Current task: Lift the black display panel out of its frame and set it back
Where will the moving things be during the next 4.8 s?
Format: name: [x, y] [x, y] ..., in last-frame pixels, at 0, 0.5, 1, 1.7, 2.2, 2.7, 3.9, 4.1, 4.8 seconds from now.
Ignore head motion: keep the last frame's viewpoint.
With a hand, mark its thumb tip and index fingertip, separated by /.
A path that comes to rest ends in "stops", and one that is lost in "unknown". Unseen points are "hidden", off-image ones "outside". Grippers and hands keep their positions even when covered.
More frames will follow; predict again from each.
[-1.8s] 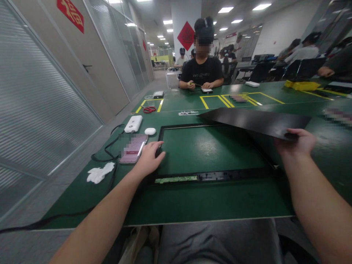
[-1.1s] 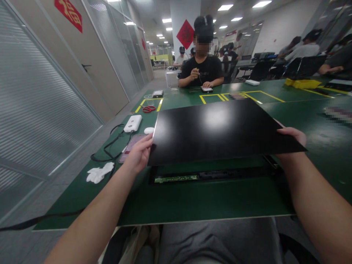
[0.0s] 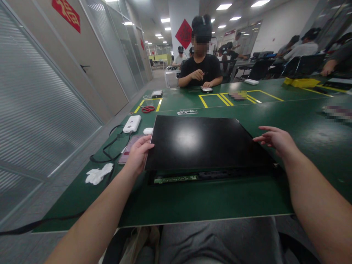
left hand: [155, 145]/[153, 138] [158, 147]/[156, 141] [161, 150]/[160, 143] [164, 152]/[165, 146] [163, 151]/[165, 145] [162, 152]/[162, 143] [163, 152]/[165, 142] stops
right hand: [262, 137]/[257, 129] [262, 136]/[258, 130] [261, 138]/[256, 131] [258, 138]/[254, 133] [258, 138]/[253, 134] stops

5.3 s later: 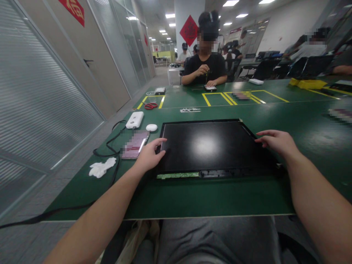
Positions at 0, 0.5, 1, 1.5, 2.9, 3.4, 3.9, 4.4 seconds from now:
left hand: [165, 151]/[166, 141] [164, 151]/[166, 140] [164, 152]/[165, 138] [165, 151]/[166, 139] [162, 150]/[163, 140] [159, 149]/[164, 141] [161, 144]/[158, 135] [163, 142]/[158, 135]

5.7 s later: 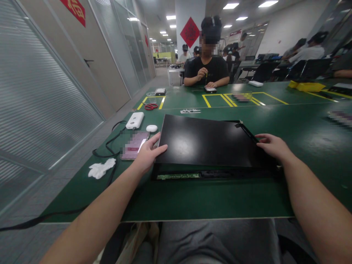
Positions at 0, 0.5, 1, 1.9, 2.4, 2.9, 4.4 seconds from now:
black display panel: [209, 141] [208, 137] [221, 129] hidden hidden [277, 126] hidden
right hand: [257, 143]/[255, 137] [256, 135]/[255, 135] [284, 128]/[267, 122] unknown

